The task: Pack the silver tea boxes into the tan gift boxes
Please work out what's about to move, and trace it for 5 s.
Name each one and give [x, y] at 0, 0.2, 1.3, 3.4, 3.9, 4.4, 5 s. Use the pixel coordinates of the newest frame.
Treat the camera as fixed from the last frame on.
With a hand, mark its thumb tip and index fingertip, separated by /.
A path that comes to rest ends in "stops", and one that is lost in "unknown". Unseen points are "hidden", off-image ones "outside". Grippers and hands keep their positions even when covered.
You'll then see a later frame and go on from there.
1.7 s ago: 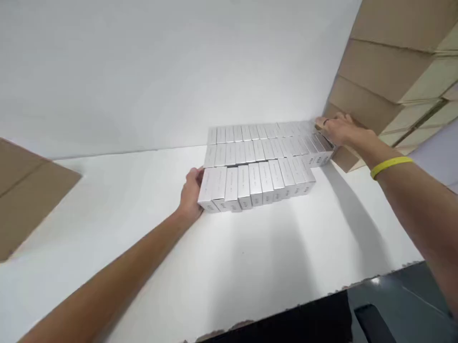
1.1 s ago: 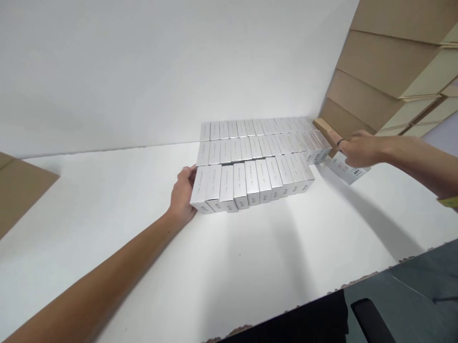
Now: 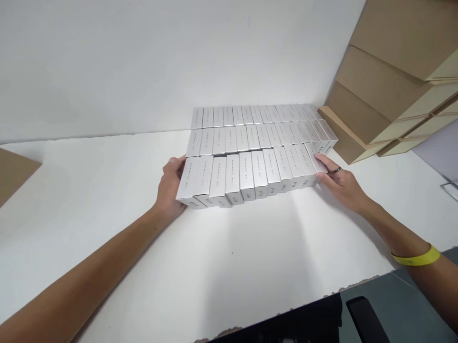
pair of silver tea boxes: [195, 181] [195, 181] [203, 178] [170, 201] [162, 229] [162, 229] [174, 216]
silver tea box: [218, 180] [218, 180] [223, 180] [188, 201] [186, 206] [186, 206] [196, 201]
silver tea box: [233, 177] [233, 177] [233, 177] [222, 203] [255, 213] [260, 217] [263, 225]
right hand: [316, 172]/[314, 155] [320, 179]/[319, 153] [310, 208]/[323, 167] [312, 214]/[328, 187] [319, 216]/[338, 197] [261, 249]/[268, 210] [265, 239]/[270, 215]

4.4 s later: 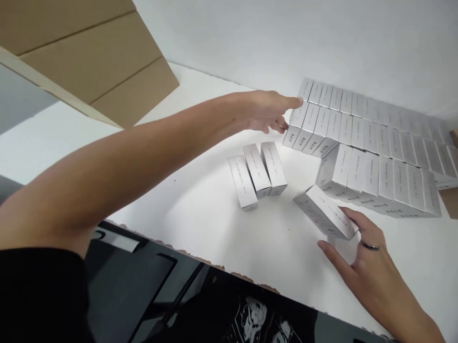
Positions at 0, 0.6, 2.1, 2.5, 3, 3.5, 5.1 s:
pair of silver tea boxes: [250, 175] [262, 171] [258, 159] [280, 215] [285, 215] [286, 211] [290, 218]
silver tea box: [273, 167] [283, 168] [277, 171] [290, 241] [329, 257] [324, 264] [371, 257]
silver tea box: [326, 212] [323, 220] [318, 222] [314, 264] [346, 307] [340, 301] [369, 279]
right hand: [323, 242]/[339, 212] [332, 237]/[334, 216] [329, 242]/[327, 219] [313, 271]/[321, 242] [350, 296]/[349, 249] [340, 299]/[332, 258] [365, 296]/[376, 236]

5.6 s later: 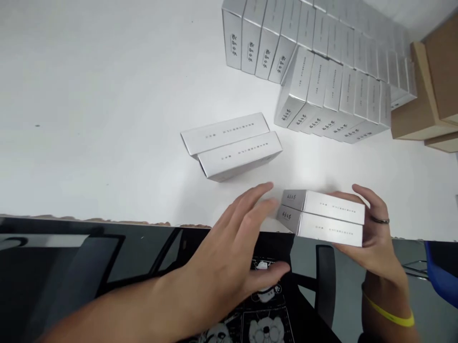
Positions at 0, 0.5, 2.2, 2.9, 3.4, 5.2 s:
pair of silver tea boxes: [231, 147] [231, 147] [231, 147] [233, 150] [250, 150] [263, 162]
silver tea box: [326, 205] [344, 219] [305, 186] [273, 188] [252, 187] [258, 198]
silver tea box: [322, 228] [351, 226] [329, 209] [277, 210] [251, 212] [252, 228]
left hand: [285, 251]/[290, 200] [287, 231]/[303, 249] [229, 223]/[202, 180] [241, 222]/[212, 138] [252, 237]/[229, 139] [217, 285]/[255, 152]

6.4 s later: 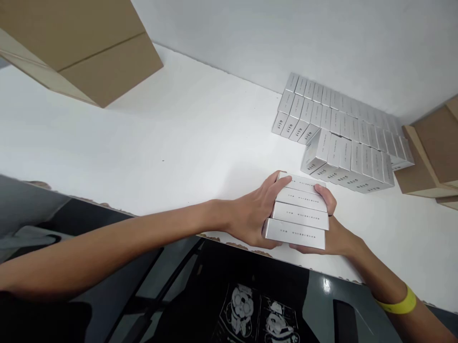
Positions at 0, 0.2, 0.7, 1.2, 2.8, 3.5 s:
pair of silver tea boxes: [302, 191] [311, 184] [309, 180] [298, 189] [197, 148] [197, 148]
silver tea box: [299, 215] [309, 212] [305, 204] [296, 211] [194, 135] [194, 135]
silver tea box: [295, 234] [303, 233] [303, 226] [293, 229] [192, 115] [192, 115]
left hand: [274, 250]/[293, 178] [269, 257]/[305, 173] [279, 256]/[310, 169] [269, 252]/[295, 173] [208, 263]/[217, 241] [342, 179]/[329, 136]
right hand: [294, 246]/[319, 187] [296, 252]/[331, 181] unknown

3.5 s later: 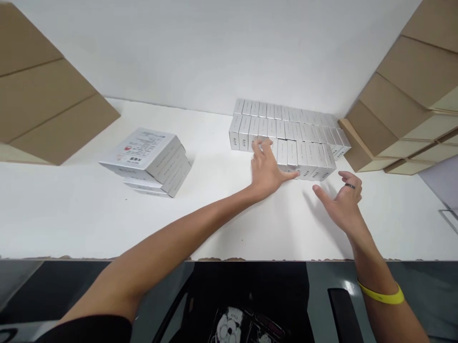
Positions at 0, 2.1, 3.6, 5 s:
bunch of four silver tea boxes: [288, 157] [250, 253] outside [267, 252]
left hand: [296, 174]/[274, 142] [233, 259]/[238, 224] [246, 323]/[259, 273] [255, 273]/[247, 212]
right hand: [315, 187]/[338, 174] [281, 307]/[296, 268] outside/[335, 270] [279, 262]/[315, 200]

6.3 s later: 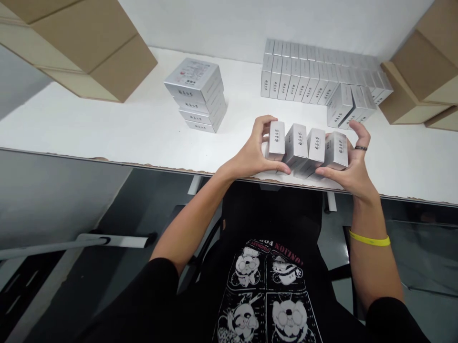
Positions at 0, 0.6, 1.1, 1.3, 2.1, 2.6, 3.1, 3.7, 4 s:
left hand: [290, 171]/[281, 119] [281, 174]/[277, 123] [302, 167]/[298, 120] [302, 169]/[297, 121] [297, 163]/[304, 128] [286, 160]/[285, 127] [284, 162]/[282, 128] [295, 163]/[294, 114] [278, 165]/[277, 117]
right hand: [315, 178]/[348, 122] [315, 179]/[352, 126] [304, 174]/[344, 120] [305, 175]/[346, 119] [309, 171]/[326, 109] [328, 173]/[357, 118] [322, 168]/[347, 117] [311, 168]/[341, 114] [318, 172]/[357, 115]

